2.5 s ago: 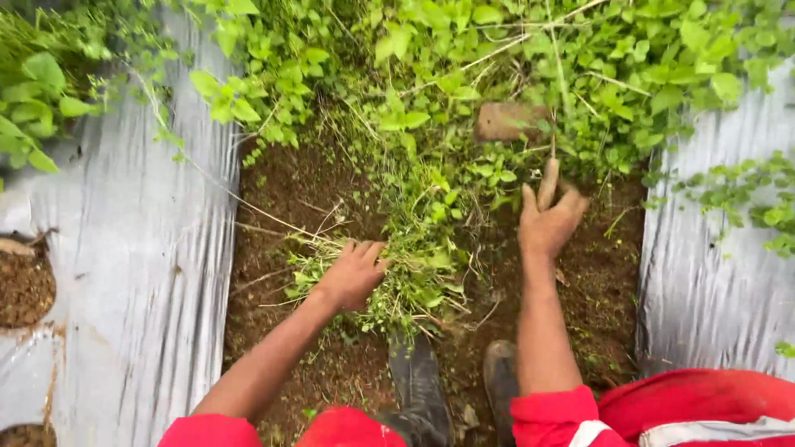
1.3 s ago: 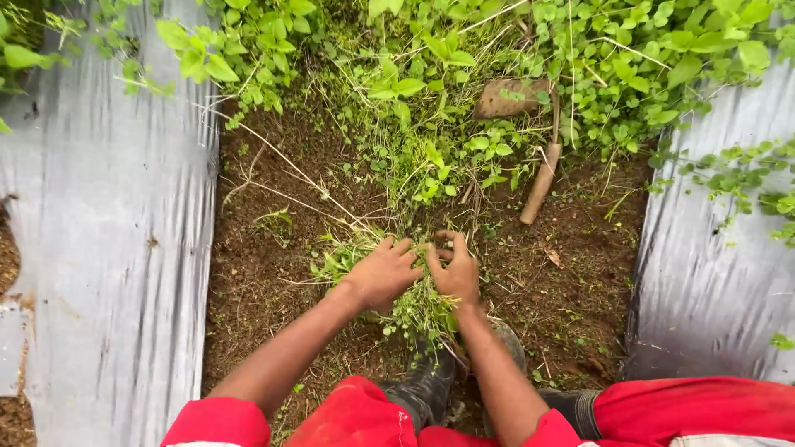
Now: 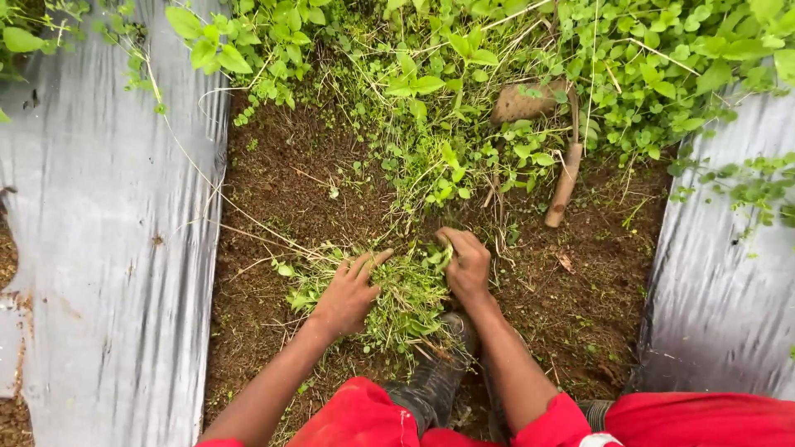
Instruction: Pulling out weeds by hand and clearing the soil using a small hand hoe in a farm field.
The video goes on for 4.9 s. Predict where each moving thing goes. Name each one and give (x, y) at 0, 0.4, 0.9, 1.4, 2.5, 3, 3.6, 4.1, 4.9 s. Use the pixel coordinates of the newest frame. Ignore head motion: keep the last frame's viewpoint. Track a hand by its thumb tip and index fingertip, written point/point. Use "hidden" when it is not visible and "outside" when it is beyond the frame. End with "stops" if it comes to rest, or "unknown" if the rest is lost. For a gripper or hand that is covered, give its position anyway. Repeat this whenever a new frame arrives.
left hand: (361, 304)/(392, 279) (357, 300)/(380, 281) (368, 308)/(385, 287) (355, 309)/(385, 281) (364, 314)/(413, 275) (366, 301)/(396, 273) (363, 302)/(409, 265) (367, 294)/(421, 258) (373, 319)/(401, 276)
right hand: (448, 238)/(437, 233) (382, 266)/(368, 264) (422, 248)/(407, 224) (410, 224)/(408, 226) (479, 256)/(497, 218) (487, 242)/(488, 234) (459, 221)/(469, 239) (492, 234)/(487, 248) (463, 259)/(466, 235)

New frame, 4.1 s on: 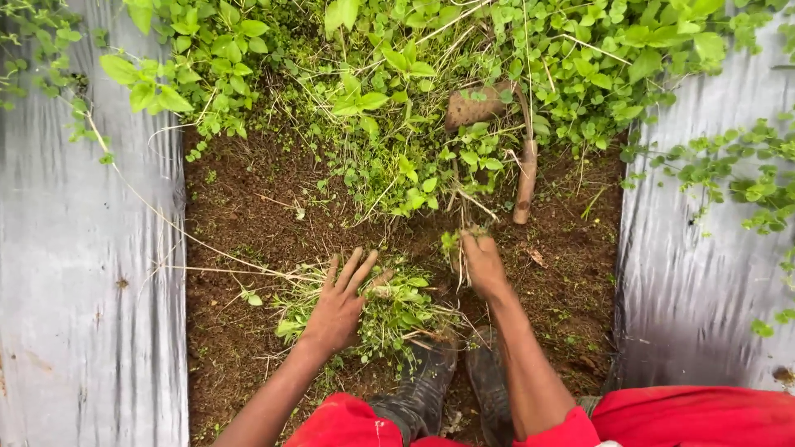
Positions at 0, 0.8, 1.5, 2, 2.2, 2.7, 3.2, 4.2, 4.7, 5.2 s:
left hand: (342, 312)/(391, 270) (353, 336)/(376, 290) (347, 324)/(363, 285) (350, 319)/(373, 263) (352, 319)/(375, 261) (358, 321)/(388, 270) (362, 326)/(390, 269) (365, 319)/(390, 279) (367, 328)/(394, 272) (363, 326)/(391, 281)
right hand: (462, 238)/(461, 252) (436, 266)/(435, 242) (398, 223)/(391, 222) (407, 237)/(407, 222) (405, 213)/(425, 178) (408, 237)/(398, 227) (406, 286)/(385, 246) (434, 193)/(433, 157) (422, 211)/(410, 209) (425, 210)/(417, 192)

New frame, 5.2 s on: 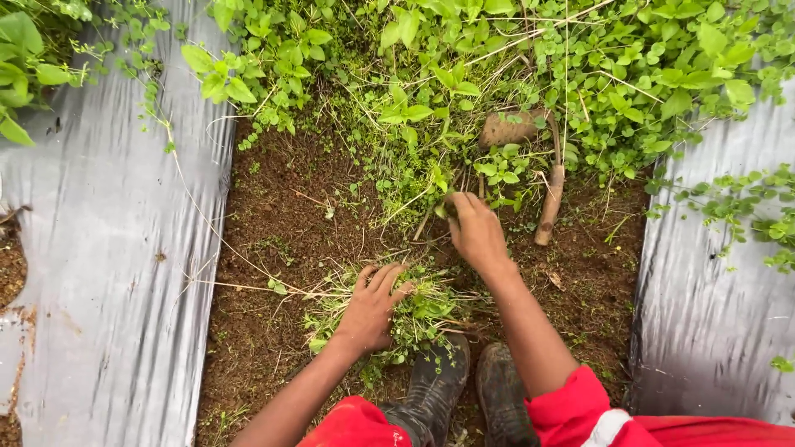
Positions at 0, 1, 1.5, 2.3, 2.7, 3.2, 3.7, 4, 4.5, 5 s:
left hand: (381, 327)/(412, 287) (385, 329)/(414, 288) (393, 341)/(414, 286) (394, 339)/(413, 284) (395, 337)/(420, 280) (394, 339)/(415, 285) (393, 340)/(414, 285) (390, 335)/(414, 290) (400, 344)/(416, 283) (390, 327)/(417, 283)
right hand: (453, 221)/(446, 203) (427, 229)/(424, 216) (401, 212)/(390, 204) (390, 207)/(371, 199) (425, 265)/(410, 270) (388, 211)/(343, 192) (409, 202)/(396, 199) (402, 259)/(396, 246) (409, 191)/(434, 160) (411, 263)/(412, 272)

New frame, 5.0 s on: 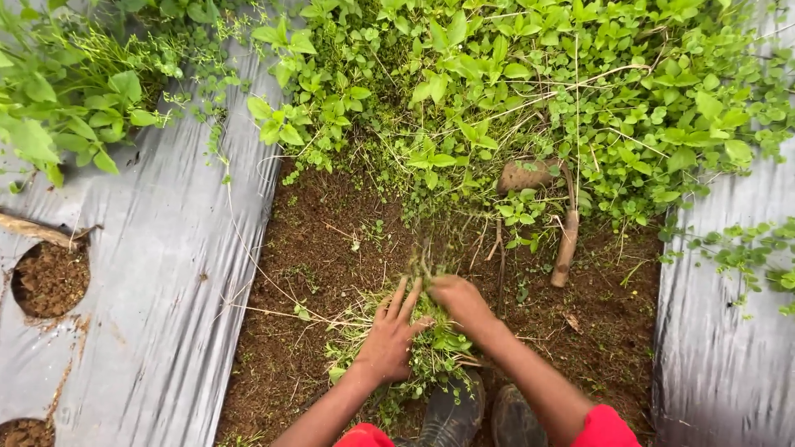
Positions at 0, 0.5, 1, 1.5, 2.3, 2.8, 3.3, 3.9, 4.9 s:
left hand: (408, 358)/(436, 316) (414, 373)/(434, 316) stops
right hand: (430, 296)/(431, 305) (466, 228)/(451, 218) (450, 300)/(430, 302) (431, 217)/(416, 216) (388, 227)/(396, 215) (421, 297)/(420, 306) (444, 245)/(434, 231) (488, 229)/(520, 221) (478, 268)/(487, 265)

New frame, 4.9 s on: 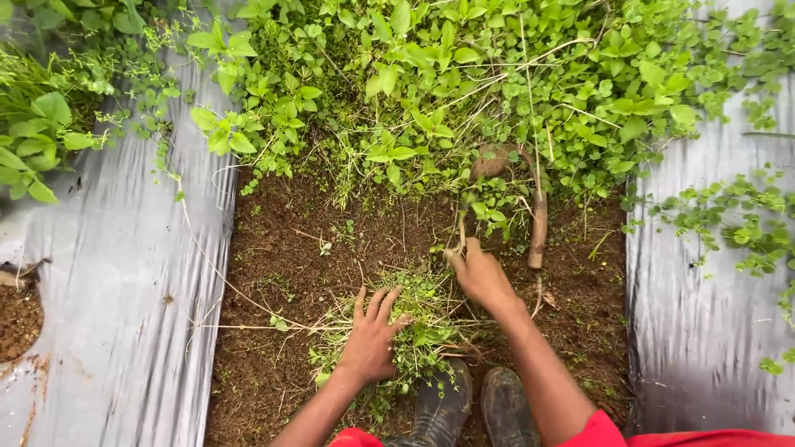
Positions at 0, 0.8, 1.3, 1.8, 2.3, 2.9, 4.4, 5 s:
bundle of green weeds: (390, 333) (384, 343) (325, 284) (336, 269) (333, 289) (331, 281) (321, 261) (319, 264)
left hand: (396, 368)/(415, 316) (389, 367)/(411, 322) (325, 299)/(337, 259) (326, 272)/(357, 233) (328, 300)/(358, 267) (334, 297)/(358, 255) (313, 266)/(354, 221) (317, 277)/(345, 231)
right hand: (450, 258)/(459, 252) (371, 291)/(371, 257) (317, 254)/(326, 229) (453, 254)/(450, 256) (359, 226)/(341, 215) (353, 206)/(327, 175) (381, 218)/(365, 214) (354, 189)/(343, 191)

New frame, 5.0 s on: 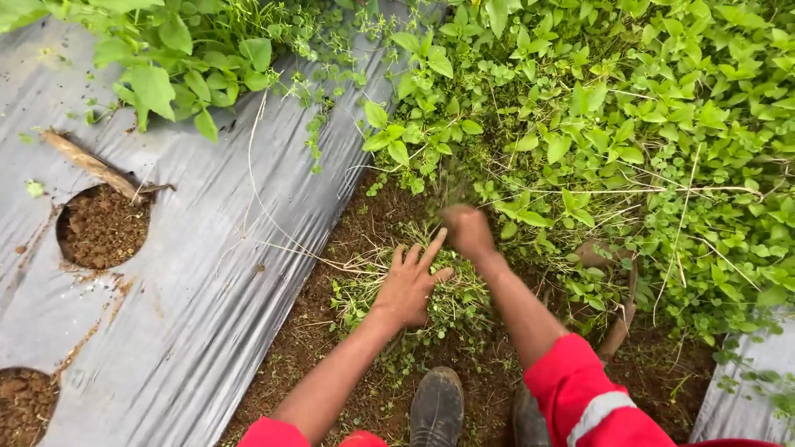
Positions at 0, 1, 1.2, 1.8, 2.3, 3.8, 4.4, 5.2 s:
left hand: (412, 306)/(453, 270) (413, 304)/(462, 259) (413, 303)/(463, 254) (418, 312)/(457, 262) (423, 308)/(465, 266) (416, 308)/(461, 269) (415, 304)/(460, 253) (413, 325)/(454, 281)
right hand: (445, 218)/(434, 216) (455, 238)/(448, 235) (471, 263)/(454, 230) (455, 203)/(452, 198) (479, 250)/(475, 241) (504, 253)/(502, 240) (455, 280)/(454, 243) (466, 274)/(453, 260)

